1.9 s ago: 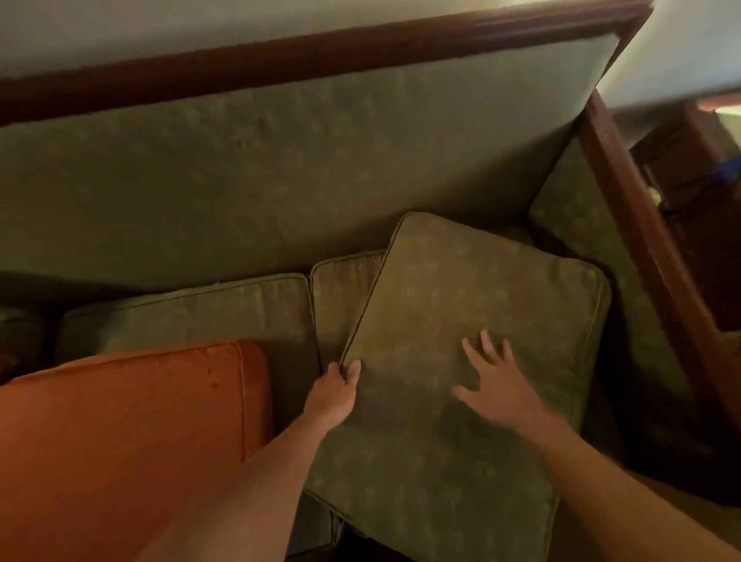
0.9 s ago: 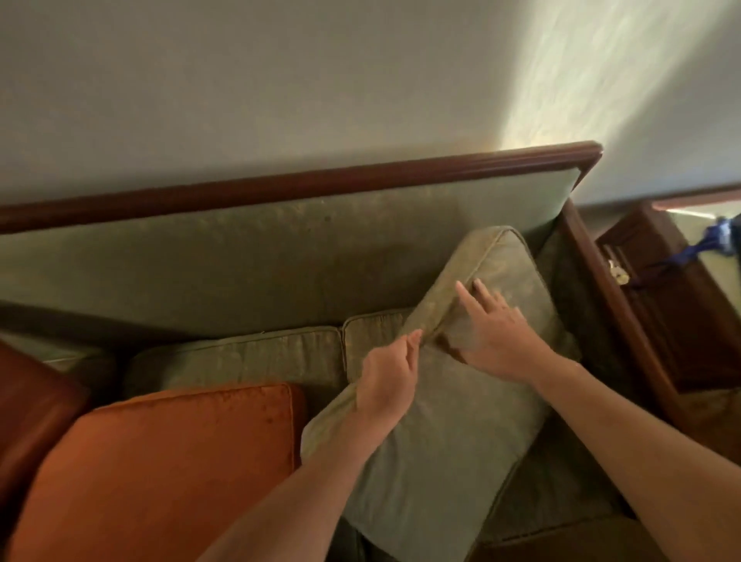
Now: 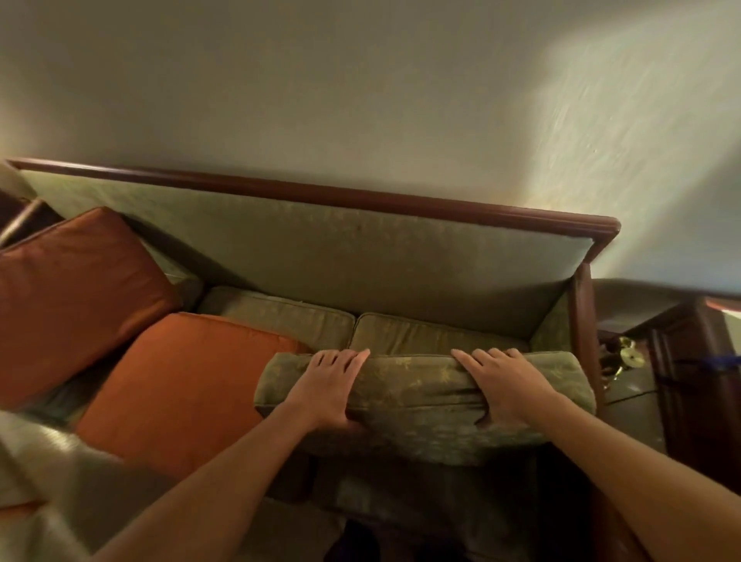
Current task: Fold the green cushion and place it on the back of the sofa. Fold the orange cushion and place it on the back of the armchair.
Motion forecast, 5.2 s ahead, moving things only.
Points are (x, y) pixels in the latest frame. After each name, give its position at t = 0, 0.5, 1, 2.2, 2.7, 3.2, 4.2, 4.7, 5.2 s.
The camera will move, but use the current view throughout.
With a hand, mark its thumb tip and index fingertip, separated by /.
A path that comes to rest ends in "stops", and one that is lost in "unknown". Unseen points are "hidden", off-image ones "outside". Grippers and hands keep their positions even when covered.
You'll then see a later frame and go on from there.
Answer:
green patterned cushion: (423, 400) (430, 389) (459, 311) (444, 290) (473, 280) stops
orange cushion: (185, 388) (185, 388) (185, 388) (185, 388) (185, 388) (185, 388) (205, 396) (201, 399) (174, 393)
left hand: (366, 427)/(364, 348) (368, 375)/(377, 325) (395, 279)/(408, 238) (460, 291)/(453, 244) (373, 361)/(376, 303) (153, 452)/(155, 394) (98, 413)/(90, 406) (69, 405)/(73, 413) (20, 344)/(39, 337)
right hand: (470, 425)/(454, 347) (474, 376)/(469, 350) (493, 296)/(492, 266) (509, 294)/(528, 260) (420, 380)/(458, 339) (206, 443)/(235, 387) (210, 454)/(248, 427) (250, 450)/(257, 458) (239, 382)/(235, 379)

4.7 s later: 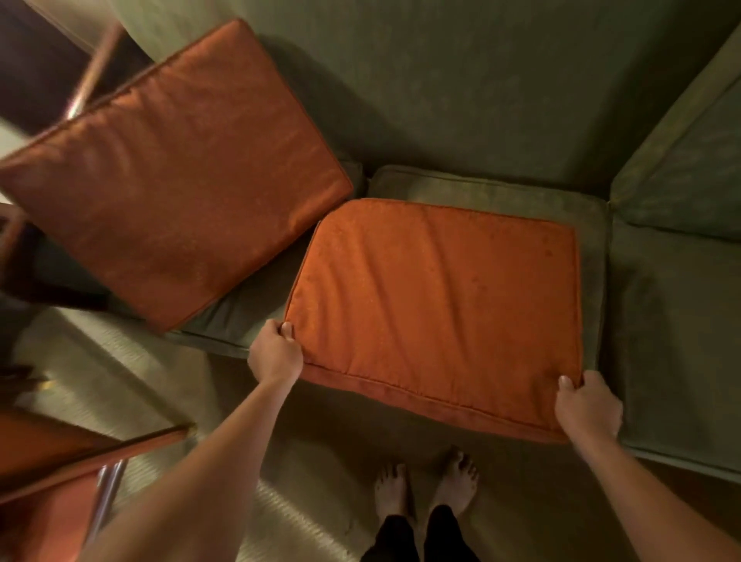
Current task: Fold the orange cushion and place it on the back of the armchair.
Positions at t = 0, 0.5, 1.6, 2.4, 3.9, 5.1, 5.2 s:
orange cushion: (438, 313) (484, 301) (487, 227) hidden hidden hidden hidden
left hand: (282, 323)/(289, 334) (262, 221)/(273, 212) (439, 228)/(443, 157) unknown
right hand: (570, 381)/(577, 390) (711, 276)/(666, 274) (585, 288)/(579, 230) unknown

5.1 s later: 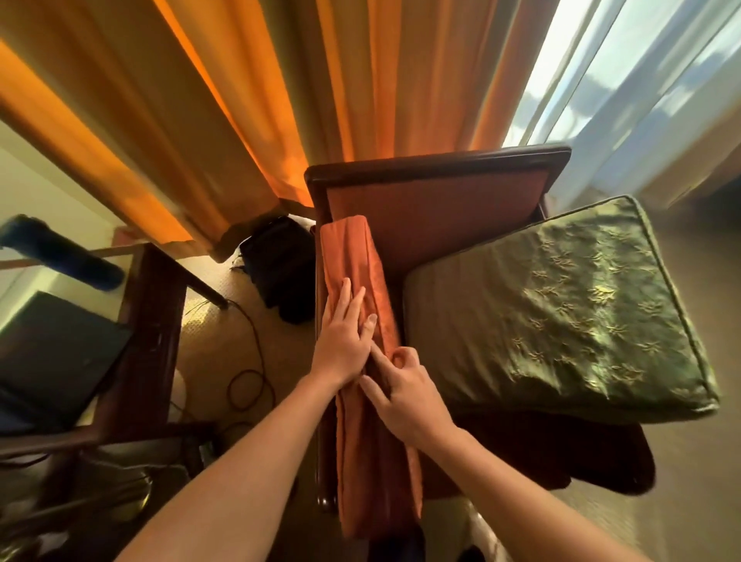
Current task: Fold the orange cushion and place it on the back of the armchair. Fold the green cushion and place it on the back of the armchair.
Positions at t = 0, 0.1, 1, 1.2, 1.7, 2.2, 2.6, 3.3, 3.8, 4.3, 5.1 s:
orange cushion: (368, 377) (360, 384) (408, 282) stops
green patterned cushion: (556, 319) (556, 319) (556, 319) (569, 318) (563, 312) (581, 296) (567, 291) (606, 327) (562, 370) (526, 314) (507, 317)
left hand: (373, 314)/(362, 286) (367, 319)/(354, 291) (475, 305)/(442, 265) (537, 298)/(501, 257) (540, 305)/(507, 267) (567, 225)/(592, 167) (552, 223)/(558, 196) (619, 172)/(604, 174) (589, 220)/(566, 220) (511, 287)/(530, 233) (476, 272)/(486, 260)
right hand: (361, 379)/(371, 334) (361, 384)/(362, 339) (632, 298)/(648, 249) (644, 302)/(671, 253) (623, 294)/(656, 249) (593, 269)/(586, 204) (638, 331)/(687, 245) (667, 265)/(722, 201) (534, 333)/(618, 258) (536, 361)/(594, 295) (548, 342)/(557, 328)

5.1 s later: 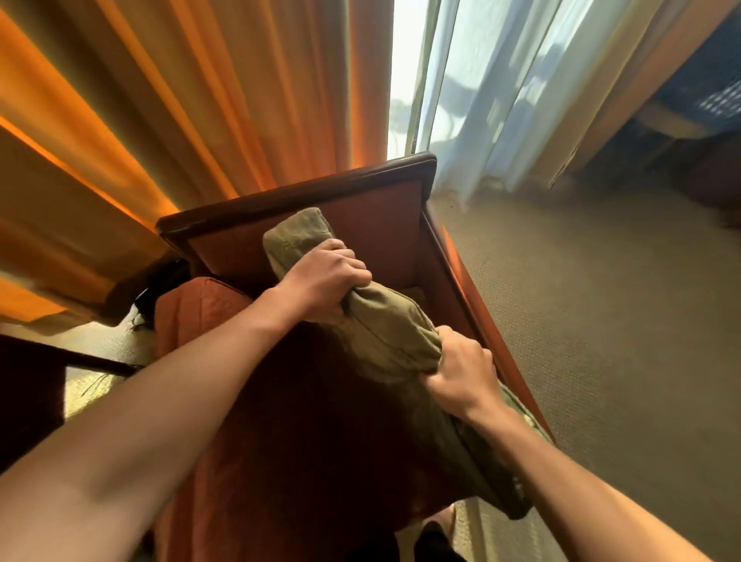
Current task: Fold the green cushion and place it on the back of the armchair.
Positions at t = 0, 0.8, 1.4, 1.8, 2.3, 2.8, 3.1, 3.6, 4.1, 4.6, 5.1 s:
orange cushion: (208, 406) (224, 448) (230, 504) (191, 548) (197, 513) (214, 469) (221, 480) (225, 493) (269, 434) (334, 288) (313, 269)
green patterned cushion: (394, 348) (393, 359) (401, 351) (365, 347) (332, 282) (351, 276) (348, 287) (336, 322) (450, 388) (497, 396) (470, 370)
left hand: (344, 314)/(355, 296) (244, 423)/(142, 427) (252, 491)/(198, 494) (256, 478)/(212, 445) (266, 478)/(218, 445) (257, 429)/(206, 401) (256, 439)/(187, 415) (233, 462)/(163, 437) (274, 410)/(253, 356) (342, 272)/(354, 218) (313, 289)/(289, 220)
right hand: (430, 371)/(435, 355) (374, 363)/(390, 276) (389, 326)/(384, 294) (336, 325)/(320, 304) (296, 253)/(274, 233) (338, 282)/(320, 217) (340, 304)/(332, 257) (342, 309)/(338, 294) (453, 372)/(457, 356) (511, 403)/(529, 387) (442, 365)/(484, 293)

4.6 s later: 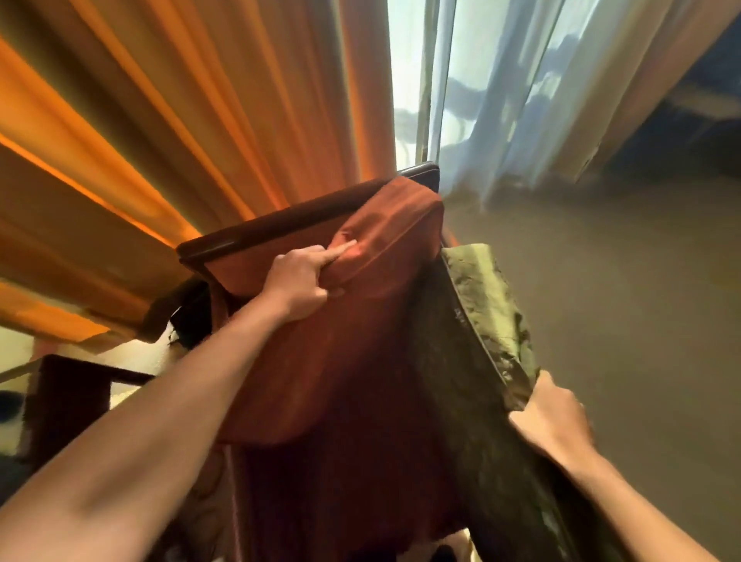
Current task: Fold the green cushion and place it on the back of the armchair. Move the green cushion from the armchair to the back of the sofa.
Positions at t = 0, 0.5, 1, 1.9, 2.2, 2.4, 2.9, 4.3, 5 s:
orange cushion: (330, 307) (319, 288) (319, 276) (301, 266) (311, 280) (311, 280) (311, 280) hidden hidden
green patterned cushion: (504, 411) (497, 414) (493, 417) (485, 417) (486, 435) (491, 435) (456, 416) outside outside
left hand: (340, 290)/(349, 237) (319, 305)/(295, 239) (316, 259)/(312, 245) (367, 323)/(378, 265) (455, 347)/(492, 330) (461, 346)/(474, 338) (369, 445)/(388, 416) unknown
right hand: (518, 419)/(537, 402) (446, 380)/(485, 305) (446, 375)/(472, 303) (435, 389)/(464, 314) (457, 473)/(524, 395) (502, 517)/(576, 460) (547, 544)/(548, 498) unknown

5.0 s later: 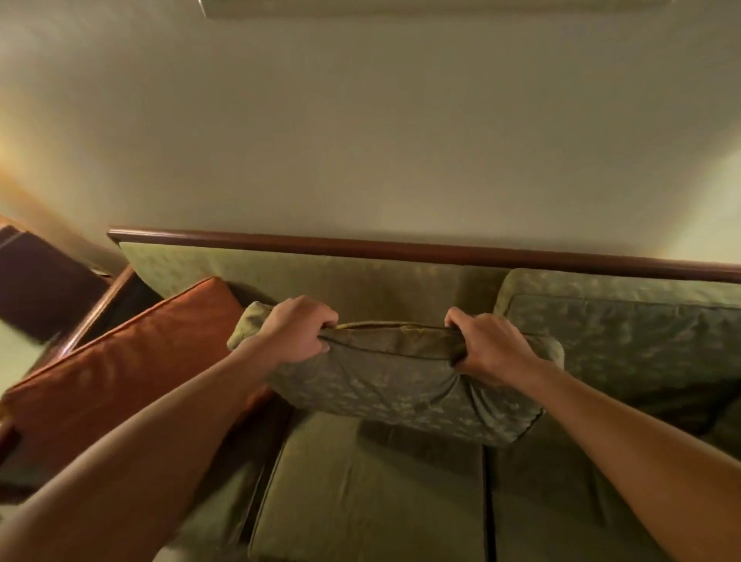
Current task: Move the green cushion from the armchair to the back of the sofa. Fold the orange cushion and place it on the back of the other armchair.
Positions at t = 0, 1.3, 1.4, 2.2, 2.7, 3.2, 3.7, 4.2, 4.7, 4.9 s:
green patterned cushion: (394, 373) (424, 347) (425, 341) (423, 322) (423, 322) (423, 322) (423, 322) hidden hidden hidden
orange cushion: (127, 371) (127, 371) (127, 371) (127, 371) (127, 371) (142, 383) (154, 384) (136, 402) (41, 498) outside
left hand: (332, 344)/(332, 330) (341, 311)/(339, 271) (331, 330)/(329, 292) (114, 496)/(92, 449) outside (57, 371)/(47, 351) (81, 371)/(85, 359) (49, 419)/(50, 397) outside outside
right hand: (448, 362)/(449, 335) (439, 309)/(450, 271) (434, 326)/(444, 282) (221, 437)/(207, 386) (107, 411)/(99, 359) (131, 339)/(130, 307) (130, 344)/(140, 312) (115, 380)/(121, 354) outside outside

